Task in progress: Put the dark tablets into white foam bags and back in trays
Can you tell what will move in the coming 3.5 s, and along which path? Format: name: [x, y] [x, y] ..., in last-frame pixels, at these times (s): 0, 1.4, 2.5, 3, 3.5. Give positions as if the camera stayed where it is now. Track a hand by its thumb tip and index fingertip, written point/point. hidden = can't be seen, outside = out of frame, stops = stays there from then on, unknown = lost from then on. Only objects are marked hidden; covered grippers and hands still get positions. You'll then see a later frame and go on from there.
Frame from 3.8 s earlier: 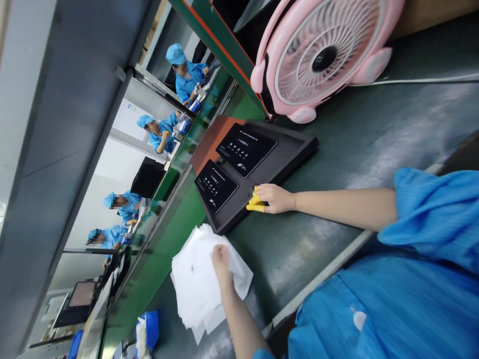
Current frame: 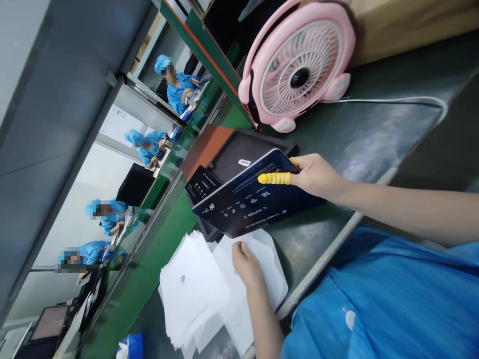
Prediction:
dark tablet: [258, 195] [261, 214] [258, 195] [249, 203] [237, 212]
white foam bag: [254, 267] [246, 270] [216, 220] [214, 226] [230, 212]
left hand: [239, 244]/[244, 246] [214, 251]/[217, 254] [247, 238]/[254, 246] [240, 201]/[246, 208] [274, 204]/[282, 210]
right hand: [269, 183]/[281, 180] [280, 207]/[276, 204] [266, 181]/[274, 183] unknown

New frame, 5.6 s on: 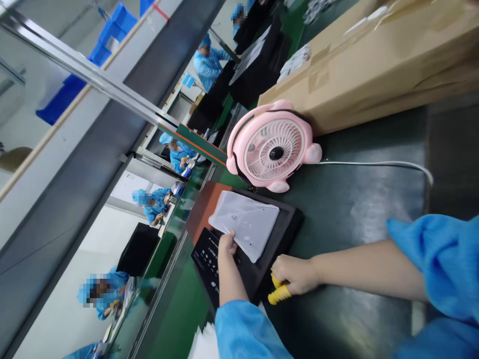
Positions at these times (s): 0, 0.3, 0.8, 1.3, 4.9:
dark tablet: [210, 261] [210, 261] [210, 261] [210, 261] [281, 263]
left hand: [232, 224]/[234, 223] [236, 232]/[238, 233] outside outside [262, 311]/[271, 317]
right hand: [274, 299]/[285, 294] [272, 295]/[286, 291] [272, 313]/[276, 307] [287, 341]/[287, 341] [292, 247]/[300, 238]

